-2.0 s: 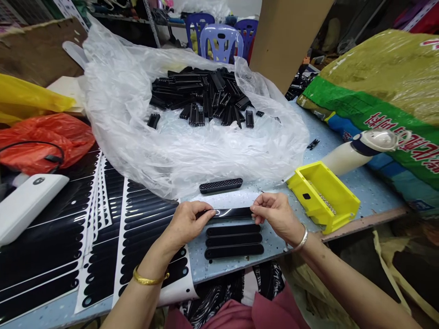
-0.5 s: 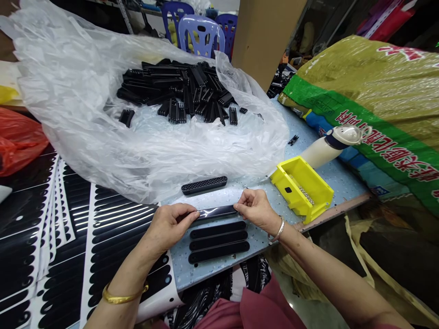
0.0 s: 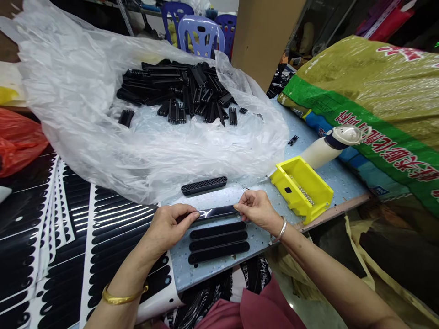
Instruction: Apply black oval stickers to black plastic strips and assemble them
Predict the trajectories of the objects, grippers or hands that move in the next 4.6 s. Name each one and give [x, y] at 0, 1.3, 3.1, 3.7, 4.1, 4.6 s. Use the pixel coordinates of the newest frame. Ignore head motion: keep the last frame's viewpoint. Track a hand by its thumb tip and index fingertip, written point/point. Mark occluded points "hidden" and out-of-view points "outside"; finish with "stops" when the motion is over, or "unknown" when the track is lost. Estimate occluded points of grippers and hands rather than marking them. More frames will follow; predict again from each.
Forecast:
black plastic strip with glossy sticker: [217, 213] [207, 215] hidden hidden [207, 214] [209, 214]
right hand: [232, 205]/[239, 207] [206, 215]/[220, 216] unknown

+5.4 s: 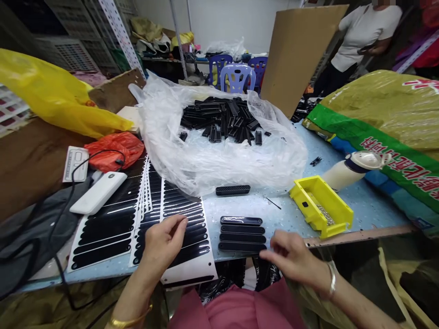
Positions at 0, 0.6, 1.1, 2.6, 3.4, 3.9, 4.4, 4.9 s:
black plastic strip: [233, 190] [233, 190] [233, 190] [233, 190] [233, 190] [233, 190] [233, 190] [238, 197]
black oval sticker: [185, 256] [185, 256] [182, 266] [228, 216] [223, 195] [230, 198] [246, 199] [246, 193]
white sheet of black stickers: [187, 227] [183, 235] [180, 236] [183, 229] [180, 218] stops
left hand: [185, 219]/[187, 220] [159, 273]/[164, 281] [160, 278]/[164, 275] [156, 274]/[159, 273] [213, 189]/[209, 194] [225, 189]/[221, 193] [222, 188]/[218, 186] [219, 199]/[223, 196]
right hand: [259, 251]/[271, 256] [232, 257]/[225, 256] [183, 278]/[181, 286] [234, 212]/[239, 215] [260, 194]/[254, 193] [242, 200]/[239, 202] [257, 201]/[257, 205] [256, 195]/[254, 194]

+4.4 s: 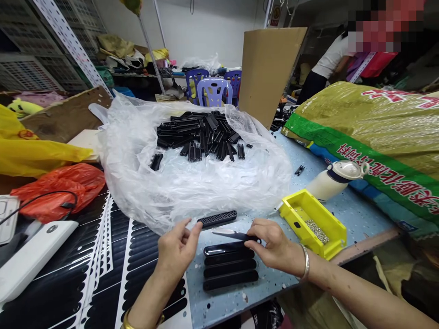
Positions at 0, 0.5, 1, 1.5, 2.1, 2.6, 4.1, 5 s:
black plastic strip: [217, 219] [226, 229] [224, 234] [223, 236] [222, 237] [222, 236] [220, 234] [224, 233]
black oval sticker: [235, 236] [234, 223] [234, 224] [223, 233] [222, 234] [222, 234] [220, 233] [224, 232]
left hand: [204, 227]/[200, 222] [204, 236]/[209, 229] [206, 242]/[208, 237] [205, 242]/[207, 234] [206, 242]/[207, 235] [206, 241]/[207, 235] [210, 231]/[208, 233] [213, 230]/[212, 232]
right hand: [247, 239]/[248, 244] [245, 225]/[243, 224] [244, 228]/[242, 225] [238, 231]/[237, 232] [235, 231]/[235, 234] [235, 231]/[240, 234] [237, 236]/[241, 237] [236, 235]/[237, 235]

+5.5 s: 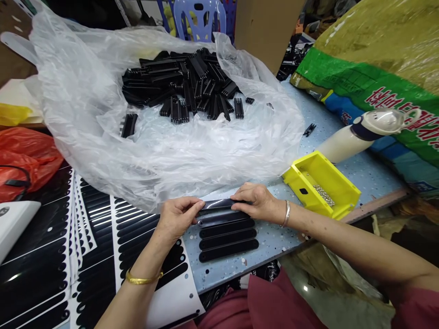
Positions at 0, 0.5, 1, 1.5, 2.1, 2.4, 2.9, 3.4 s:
black plastic strip with glossy sticker: [224, 219] [224, 219] [224, 219] [224, 219] [224, 219] [224, 219] [212, 224] hidden
black plastic strip: [220, 205] [221, 204] [223, 203] [222, 206] [228, 212] [225, 217] [210, 220] [221, 222]
black oval sticker: [220, 204] [221, 203] [223, 202] [222, 205] [228, 211] [225, 217] hidden hidden
black plastic strip: [227, 229] [227, 229] [227, 229] [227, 229] [227, 229] [227, 229] [213, 237] hidden
black plastic strip: [228, 239] [228, 239] [228, 239] [228, 239] [228, 239] [228, 239] [213, 245] hidden
black plastic strip: [228, 250] [228, 250] [228, 250] [228, 250] [228, 250] [228, 250] [214, 253] hidden
left hand: [206, 202]/[205, 204] [206, 202]/[205, 204] [205, 202]/[204, 204] [206, 202]/[205, 209] [212, 208]/[209, 212] [208, 239]/[198, 209] [209, 259]/[200, 215] [226, 236]/[221, 218]
right hand: [232, 206]/[229, 202] [232, 206]/[230, 200] [247, 197]/[245, 196] [242, 193]/[243, 204] [242, 200]/[242, 206] [233, 235]/[232, 201] [225, 263]/[209, 214] [216, 237]/[209, 207]

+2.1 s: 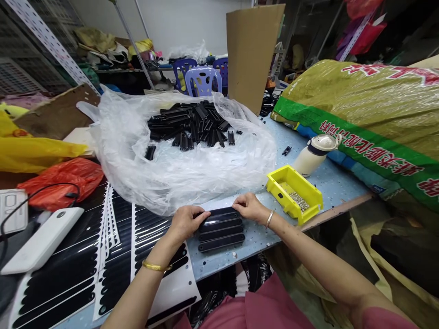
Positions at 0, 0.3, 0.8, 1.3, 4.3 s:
black plastic strip with glossy sticker: [220, 222] [220, 222] [209, 225] hidden hidden
black plastic strip: [221, 214] [218, 215] [207, 218] [213, 215] hidden
black plastic strip: [221, 231] [221, 231] [209, 233] hidden hidden
black plastic strip: [222, 239] [222, 239] [210, 239] hidden hidden
black plastic strip: [222, 245] [222, 245] [210, 246] hidden hidden
left hand: [208, 210]/[207, 215] [205, 230]/[198, 210] [205, 249]/[199, 214] [215, 220]/[214, 214] unknown
right hand: [233, 205]/[233, 210] [223, 228]/[223, 203] [218, 254]/[206, 215] [209, 224]/[206, 207] unknown

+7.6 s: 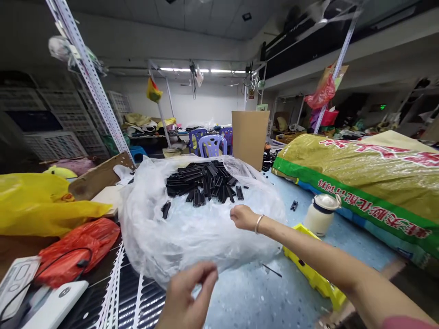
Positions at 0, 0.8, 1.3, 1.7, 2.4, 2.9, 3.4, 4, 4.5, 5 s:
black plastic lattice strip: hidden hidden hidden [223, 193] [238, 298] [243, 313] [242, 312] [242, 310] [233, 301] hidden
black plastic lattice strip: hidden hidden hidden [225, 188] [237, 288] [245, 283] [236, 292] [237, 290] [232, 292] hidden
left hand: [216, 258]/[219, 264] [228, 227]/[228, 219] [228, 227]/[229, 219] [228, 227]/[229, 219] [222, 305]/[226, 289] [216, 327]/[218, 289] [218, 315]/[216, 283] [216, 305]/[220, 293] [216, 299]/[214, 278] [168, 214]/[173, 209]
right hand: [231, 220]/[232, 219] [223, 193]/[227, 192] [225, 194]/[228, 191] [228, 198]/[227, 194] [252, 307]/[242, 295] [258, 287]/[252, 275] [256, 286]/[253, 293] [266, 319]/[251, 279] [248, 288]/[239, 271] [202, 194]/[204, 191]

